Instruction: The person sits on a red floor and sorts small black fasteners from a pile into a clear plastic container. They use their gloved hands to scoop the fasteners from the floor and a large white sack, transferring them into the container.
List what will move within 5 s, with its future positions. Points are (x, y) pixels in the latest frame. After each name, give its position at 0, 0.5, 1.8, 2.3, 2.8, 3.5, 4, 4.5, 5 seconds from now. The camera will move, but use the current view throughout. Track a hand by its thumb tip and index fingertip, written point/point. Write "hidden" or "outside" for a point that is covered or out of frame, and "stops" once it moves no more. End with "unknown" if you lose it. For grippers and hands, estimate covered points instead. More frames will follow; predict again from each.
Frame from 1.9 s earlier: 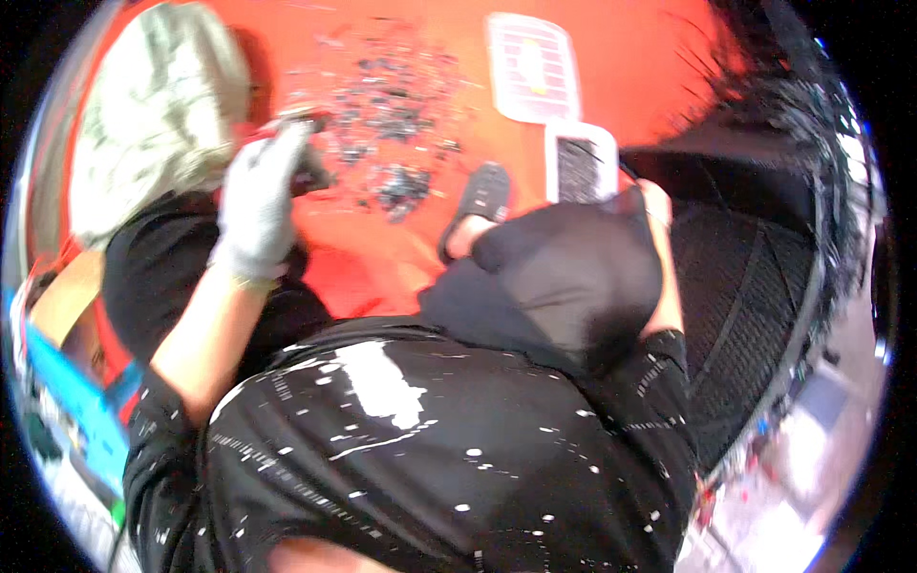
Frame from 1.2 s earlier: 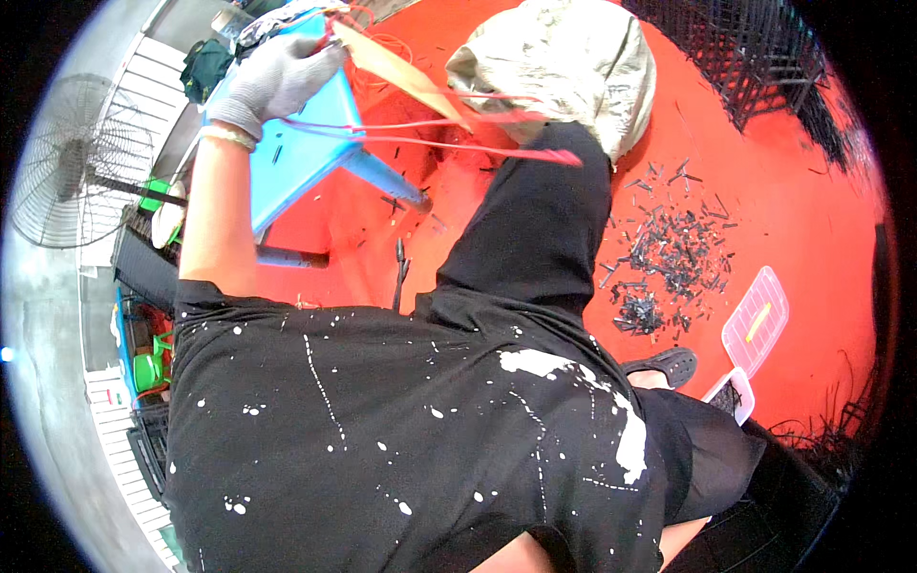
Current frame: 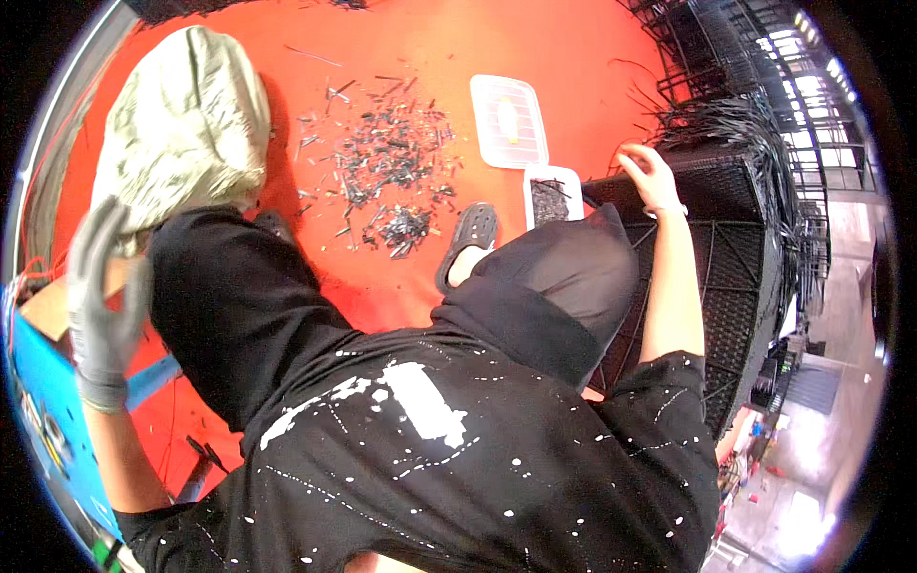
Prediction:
clear plastic lid with yellow handle: (509, 122) (503, 119) (479, 128) (436, 113) (440, 100) (470, 48) (398, 77) (404, 121) (329, 100)
pile of small black scraps: (384, 165) (384, 165) (384, 165) (384, 165) (384, 165) (384, 165) (382, 166) (376, 188) (383, 191)
left hand: (114, 266)/(107, 215) (182, 264)/(182, 229) (191, 223)/(188, 203) (222, 185)/(209, 182) (175, 250)/(171, 224) (190, 216)/(185, 212) (179, 239)/(177, 228) (175, 274)/(172, 242) (176, 265)/(169, 248)
right hand: (619, 160)/(624, 149) (505, 125)/(512, 131) (499, 149)/(517, 154) (473, 129)/(482, 141) (471, 101)/(466, 103) (487, 56)/(493, 56) (424, 87)/(420, 81) (460, 131)/(439, 119) (349, 107)/(346, 104)

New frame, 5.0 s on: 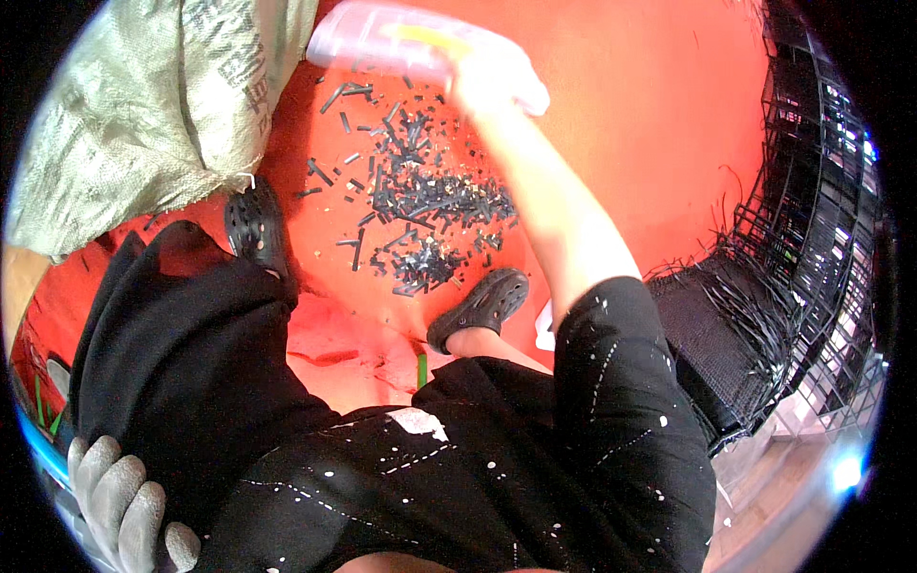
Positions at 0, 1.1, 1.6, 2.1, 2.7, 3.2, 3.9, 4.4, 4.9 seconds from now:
clear plastic lid with yellow handle: (423, 46) (402, 91) (408, 35) (413, 99) outside (465, 156) (431, 190) (437, 210) (475, 191)
pile of small black scraps: (424, 198) (423, 218) (436, 211) (445, 214) (435, 205) (421, 249) (438, 264) (419, 238) (407, 343)
left hand: (176, 536)/(140, 488) (161, 535)/(130, 493) (170, 537)/(135, 493) (161, 528)/(128, 484) (171, 527)/(132, 489) (169, 525)/(132, 487) (174, 533)/(141, 496) (173, 565)/(139, 517) (149, 551)/(136, 520)
right hand: (444, 72)/(442, 61) (418, 120)/(402, 101) (431, 57)/(404, 38) (443, 124)/(416, 107) (508, 1)/outside (512, 166)/(483, 151) (473, 210)/(442, 194) (473, 240)/(441, 228) (476, 205)/(485, 183)

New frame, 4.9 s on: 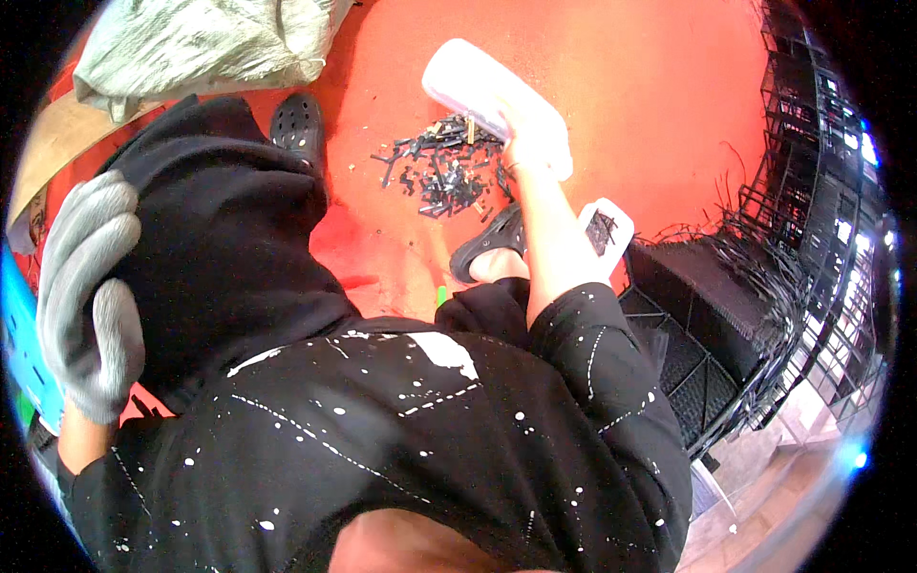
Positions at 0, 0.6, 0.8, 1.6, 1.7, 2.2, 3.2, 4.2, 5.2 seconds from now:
clear plastic lid with yellow handle: (494, 100) (544, 124) (494, 146) (572, 181) (613, 168) (481, 173) (396, 164) (435, 173) (608, 161)
pile of small black scraps: (447, 162) (425, 283) (425, 283) (425, 283) (425, 283) (425, 283) (484, 139) (482, 120) (475, 133)
left hand: (100, 293)/(114, 234) (104, 266)/(106, 219) (97, 268)/(104, 224) (110, 254)/(119, 209) (110, 256)/(115, 215) (102, 262)/(107, 222) (153, 288)/(153, 231) (174, 312)/(163, 244) (157, 344)/(180, 257)
right hand: (497, 109)/(502, 96) (565, 155)/(572, 146) (543, 181)/(564, 183) (621, 189)/(623, 159) (628, 181)/(636, 156) (535, 186)/(548, 153) (430, 166)/(435, 160) (472, 169)/(469, 148) (640, 162)/(640, 162)

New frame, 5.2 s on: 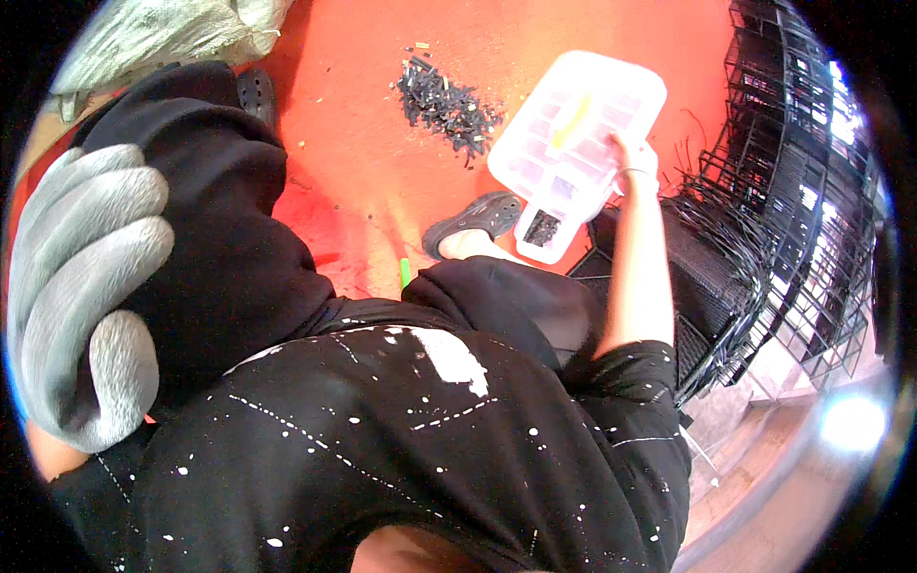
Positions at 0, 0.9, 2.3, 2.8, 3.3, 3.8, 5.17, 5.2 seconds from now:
clear plastic lid with yellow handle: (576, 129) (561, 128) (570, 157) (544, 129) (485, 97) (527, 65) (503, 99) (515, 101)
left hand: (122, 346)/(139, 243) (89, 321)/(106, 258) (128, 321)/(145, 250) (138, 341)/(153, 277) (119, 380)/(140, 305) (125, 389)/(129, 313) (92, 212)/(92, 117) (89, 186)/(82, 101)
right hand: (609, 131)/(609, 131) (609, 164)/(606, 151) (583, 170)/(582, 171) (536, 130)/(543, 138) (489, 97)/(498, 105) (529, 78)/(539, 83) (534, 160)/(542, 144) (539, 159)/(548, 145)

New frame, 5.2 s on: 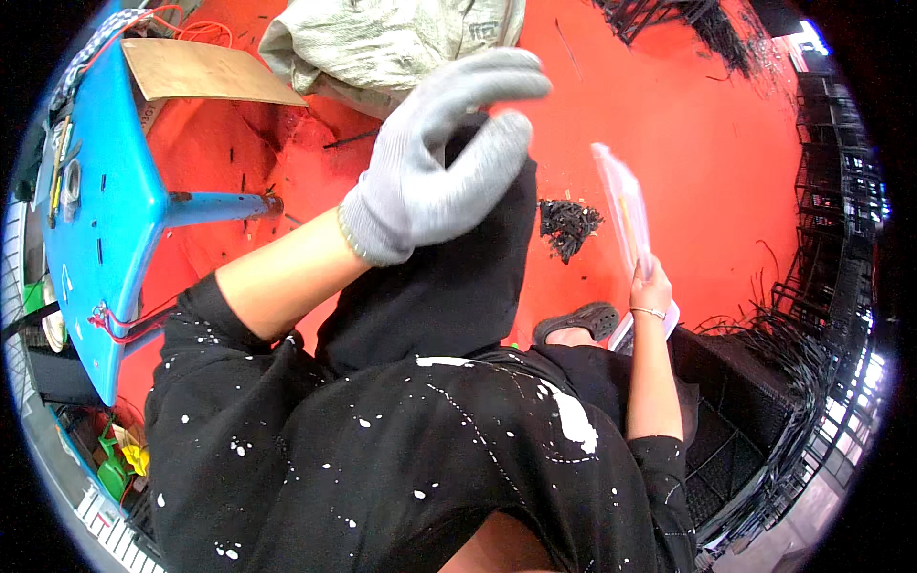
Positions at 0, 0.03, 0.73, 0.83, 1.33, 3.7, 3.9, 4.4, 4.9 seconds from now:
clear plastic lid with yellow handle: (625, 215) (633, 217) (664, 251) (667, 250) (672, 232) (654, 225) (656, 227) stops
large white woven sack: (387, 43) (387, 43) (387, 43) (387, 43) (387, 43) (523, 9) (498, 9) (475, 40) (436, 18)
left hand: (500, 125)/(523, 93) (487, 116)/(497, 78) (331, 168)/(326, 163) (338, 158)/(334, 151) (350, 149)/(349, 143) (617, 97)/(626, 97) (564, 74)/(570, 76) outside (449, 15)/outside
right hand: (642, 266)/(648, 254) (645, 265)/(652, 255) (658, 286)/(659, 280) (660, 288)/(661, 282) (661, 292)/(662, 288) (662, 265)/(662, 258) stops

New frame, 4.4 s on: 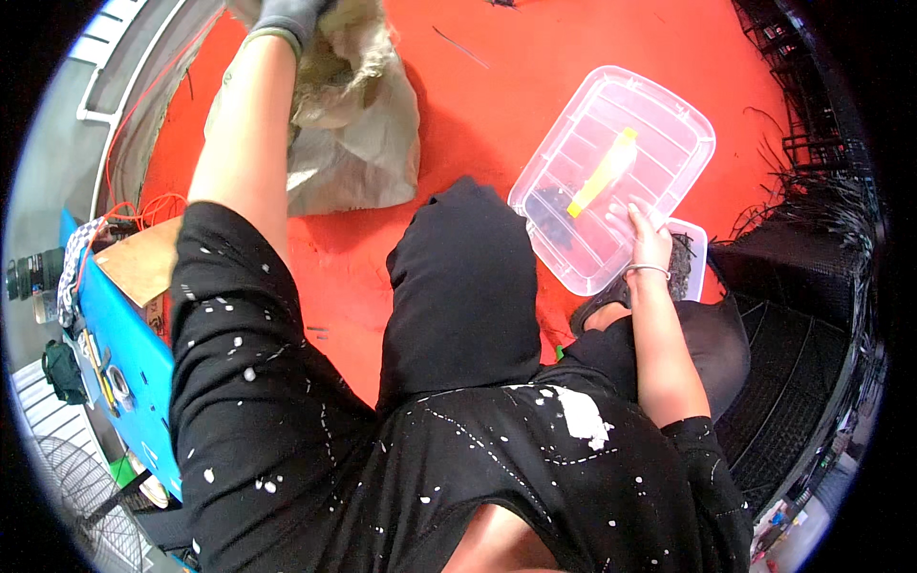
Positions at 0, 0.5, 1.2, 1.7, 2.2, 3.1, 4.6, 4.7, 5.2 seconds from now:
clear plastic lid with yellow handle: (610, 176) (608, 183) (603, 185) (602, 184) (605, 184) (603, 188) (604, 191) (610, 193) (621, 224)
large white woven sack: (341, 122) (319, 107) (326, 108) (349, 106) (356, 123) (368, 119) (360, 133) (366, 121) (380, 112)
left hand: (345, 9)/(339, 18) (329, 95)/(319, 84) (343, 74)/(334, 58) (367, 76)/(363, 60) (393, 77)/(386, 62) (366, 77)/(364, 63) (363, 109)/(335, 107) (339, 83)/(319, 91) (349, 118)/(355, 115)
right hand: (631, 206)/(630, 197) (629, 209)/(628, 201) (628, 212)/(624, 206) (629, 211)/(626, 204) (631, 213)/(629, 206) (629, 214)/(627, 209) (628, 215)/(627, 209) (624, 217)/(622, 210) (635, 239)/(636, 237)

